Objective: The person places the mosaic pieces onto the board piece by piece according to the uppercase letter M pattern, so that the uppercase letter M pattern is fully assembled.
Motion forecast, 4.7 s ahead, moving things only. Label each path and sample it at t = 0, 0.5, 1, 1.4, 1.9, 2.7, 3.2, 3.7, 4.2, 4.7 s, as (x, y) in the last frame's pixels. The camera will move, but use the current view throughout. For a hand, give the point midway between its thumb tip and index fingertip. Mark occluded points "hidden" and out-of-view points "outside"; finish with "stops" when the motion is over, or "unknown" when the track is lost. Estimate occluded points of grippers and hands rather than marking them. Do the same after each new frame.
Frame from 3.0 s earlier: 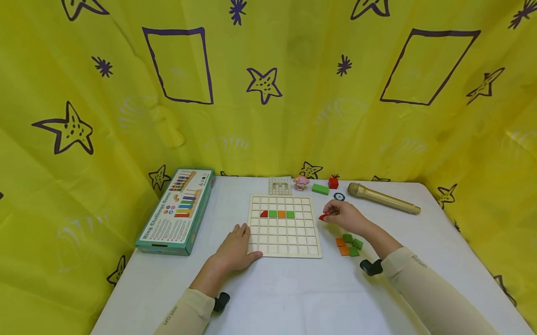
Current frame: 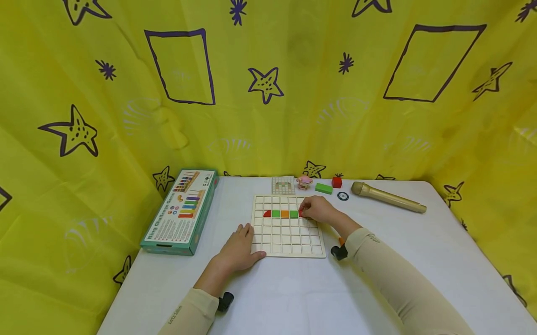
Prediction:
green square mosaic piece: (361, 243) (361, 243) (361, 243) (361, 243) (361, 243) (362, 242) (362, 241) (361, 240) (351, 232) (322, 223)
right hand: (304, 214) (303, 214) (309, 211) (321, 217) (345, 224) (364, 243) (365, 244) (365, 241) (355, 231) (326, 220)

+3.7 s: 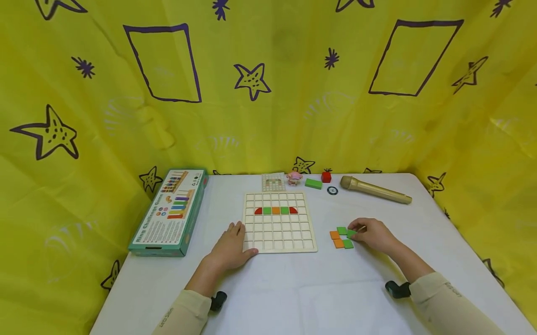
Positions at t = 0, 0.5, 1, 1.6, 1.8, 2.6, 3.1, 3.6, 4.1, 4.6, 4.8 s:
green square mosaic piece: (351, 233) (341, 225) (313, 218) (287, 210) (279, 210) (265, 216) (259, 217) stops
right hand: (354, 234) (345, 224) (316, 215) (290, 209) (283, 209) (268, 214) (262, 216) (261, 218) (262, 219) (266, 218) (272, 219)

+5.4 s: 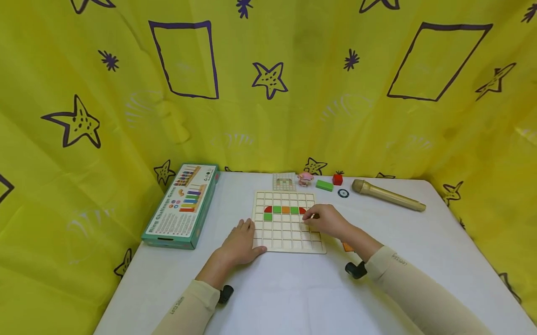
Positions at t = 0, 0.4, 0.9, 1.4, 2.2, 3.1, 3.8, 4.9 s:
orange square mosaic piece: hidden (348, 247) (348, 247) (349, 248) (344, 246) (317, 227) (293, 220) (272, 223)
right hand: (308, 223) (331, 228) (345, 240) (352, 249) (347, 246) (320, 227) (296, 220) (276, 221)

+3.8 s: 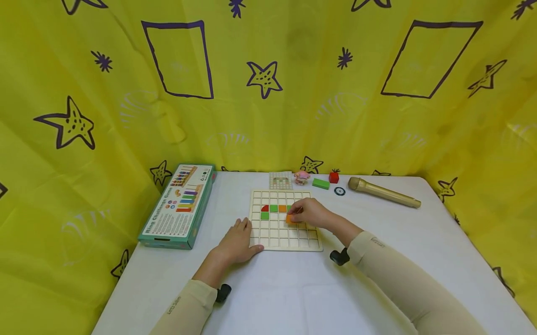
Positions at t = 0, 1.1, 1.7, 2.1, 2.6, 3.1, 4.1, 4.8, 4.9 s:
orange square mosaic piece: (289, 219) (269, 221) (264, 222) stops
right hand: (293, 218) (272, 219) (269, 221) (268, 223) (268, 224) (268, 224) (297, 221) (329, 227) (334, 229)

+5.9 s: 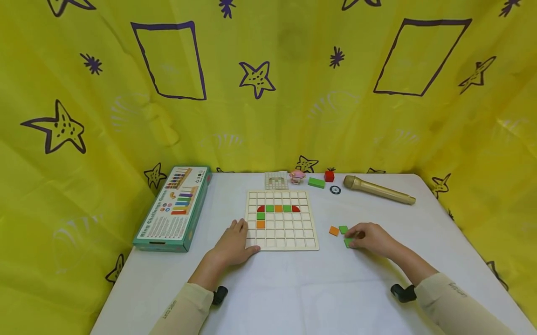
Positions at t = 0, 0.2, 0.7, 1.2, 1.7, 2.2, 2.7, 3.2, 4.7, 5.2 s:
green square mosaic piece: (348, 242) (348, 243) (350, 243) (342, 241) (320, 225) (301, 217) (289, 213) (280, 214) stops
right hand: (351, 242) (351, 243) (352, 245) (347, 240) (323, 222) (306, 215) (294, 212) (285, 212) (283, 215) (290, 213)

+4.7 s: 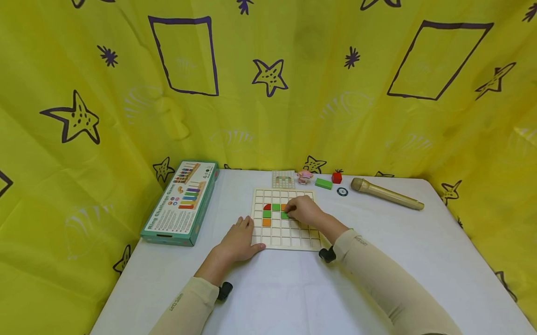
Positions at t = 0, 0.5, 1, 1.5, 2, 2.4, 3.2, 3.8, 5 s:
green square mosaic piece: (350, 232) (350, 232) (350, 232) (350, 232) (350, 232) (350, 231) (351, 231) (334, 219) (303, 215)
right hand: (289, 215) (296, 213) (313, 215) (331, 219) (345, 226) (353, 231) (355, 231) (339, 217) (309, 213)

